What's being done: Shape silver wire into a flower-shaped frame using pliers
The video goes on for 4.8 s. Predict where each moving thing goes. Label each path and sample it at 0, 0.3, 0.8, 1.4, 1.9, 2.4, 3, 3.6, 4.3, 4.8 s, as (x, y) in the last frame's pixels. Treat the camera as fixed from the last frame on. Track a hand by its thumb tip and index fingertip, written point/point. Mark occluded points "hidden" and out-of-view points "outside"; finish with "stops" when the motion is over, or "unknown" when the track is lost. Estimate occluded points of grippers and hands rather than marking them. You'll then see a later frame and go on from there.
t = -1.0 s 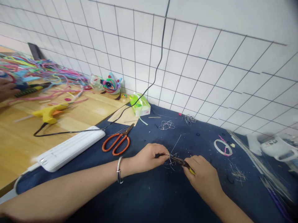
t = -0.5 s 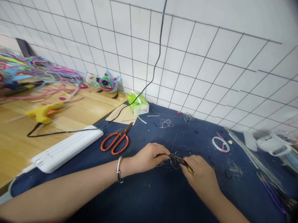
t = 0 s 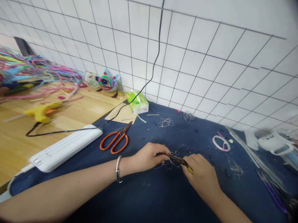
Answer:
yellow-handled pliers: (183, 162) (183, 162) (182, 162) (182, 161) (183, 160) (184, 160) (187, 160) (186, 161) (181, 171) (180, 170)
right hand: (185, 162)/(184, 163) (185, 162)/(184, 164) (185, 162)/(183, 160) (186, 164)/(184, 157) (187, 162)/(185, 157) (189, 162)/(187, 157) (189, 161)/(188, 157) (188, 163)/(187, 161) (184, 172)/(179, 157) (181, 171)/(178, 155)

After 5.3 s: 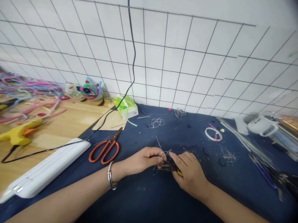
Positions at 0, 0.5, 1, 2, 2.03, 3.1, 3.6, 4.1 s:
yellow-handled pliers: (173, 167) (176, 163) (176, 159) (182, 146) (182, 146) (185, 145) (182, 150) (181, 151)
silver wire flower frame: (163, 160) (162, 160) (162, 161) (169, 164) (170, 164) (169, 156) (164, 157) (159, 159)
left hand: (164, 159)/(167, 162) (162, 158)/(165, 160) (163, 160)/(166, 163) (164, 154)/(170, 156) (165, 154)/(170, 156) (166, 144)/(170, 146) (164, 143)/(167, 146) (162, 143)/(164, 147)
right hand: (175, 167)/(170, 154) (179, 162)/(174, 155) (181, 160)/(176, 152) (179, 152)/(179, 155) (179, 151)/(180, 154) (182, 149)/(181, 152) (178, 153)/(178, 155) (176, 152)/(176, 155)

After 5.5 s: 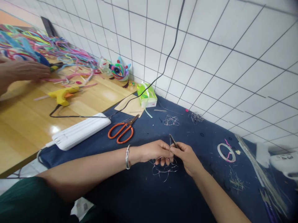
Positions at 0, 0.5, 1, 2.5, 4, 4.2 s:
yellow-handled pliers: (177, 146) (179, 142) (182, 141) (195, 138) (191, 139) (189, 142)
silver wire flower frame: (164, 166) (165, 166) (164, 165) (180, 148) (176, 143) (175, 143)
left hand: (174, 155)/(173, 162) (175, 148)/(175, 158) (172, 150)/(176, 154) (175, 152)/(177, 145) (168, 135)/(169, 135) (169, 136)/(170, 137)
right hand: (173, 148)/(171, 148) (174, 145)/(174, 147) (178, 146)/(177, 146) (191, 138)/(190, 139) (187, 141)/(187, 143) (184, 142)/(184, 145)

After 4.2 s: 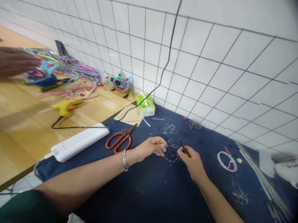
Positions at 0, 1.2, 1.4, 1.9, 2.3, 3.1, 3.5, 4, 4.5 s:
yellow-handled pliers: (185, 151) (192, 147) (190, 150) (184, 153) (172, 179) (171, 188) stops
silver wire flower frame: (171, 152) (173, 156) (172, 158) (167, 162) (166, 161) (178, 165) (181, 166) stops
left hand: (165, 145)/(166, 146) (166, 146)/(168, 147) (166, 148)/(169, 148) (166, 150)/(168, 153) (165, 148)/(168, 152) (167, 152)/(171, 154) (171, 161)/(170, 161) (172, 163)/(171, 164) (172, 166)/(171, 162)
right hand: (180, 151)/(180, 154) (188, 151)/(187, 152) (187, 153)/(187, 155) (182, 155)/(182, 154) (171, 180)/(170, 172) (182, 172)/(180, 176) (184, 174)/(181, 175) stops

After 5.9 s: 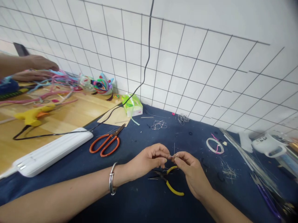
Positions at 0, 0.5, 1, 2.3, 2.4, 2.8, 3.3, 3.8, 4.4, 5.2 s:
silver wire flower frame: (169, 161) (169, 160) (170, 158) (169, 157) (169, 157) (163, 154) (160, 151) (158, 150) (158, 151) (160, 151)
left hand: (167, 161)/(169, 156) (166, 163)/(168, 154) (167, 162)/(167, 154) (166, 155)/(166, 154) (165, 153)/(166, 152) (161, 144)/(162, 144) (158, 141)/(160, 142) stops
right hand: (177, 158)/(175, 158) (181, 155)/(175, 153) (181, 157)/(177, 153) (181, 156)/(178, 149) (181, 156)/(178, 149) (188, 147)/(185, 147) (175, 152)/(178, 155) (178, 153)/(177, 155) (179, 154)/(177, 152) (176, 146)/(174, 145)

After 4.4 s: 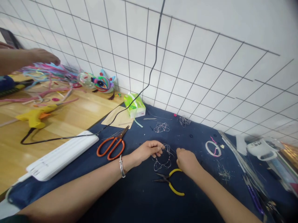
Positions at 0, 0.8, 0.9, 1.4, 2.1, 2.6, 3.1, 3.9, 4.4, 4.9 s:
silver wire flower frame: (162, 157) (165, 158) (165, 158) (164, 157) (169, 152) (166, 152) (165, 151) (167, 151) stops
right hand: (181, 158)/(179, 156) (179, 151)/(177, 150) (178, 151)/(176, 150) (177, 150)/(172, 150) (177, 151)/(174, 151) (175, 152)/(171, 152) (176, 151)/(171, 151) (179, 151)/(176, 149) (179, 153)/(175, 151) (179, 152)/(177, 152)

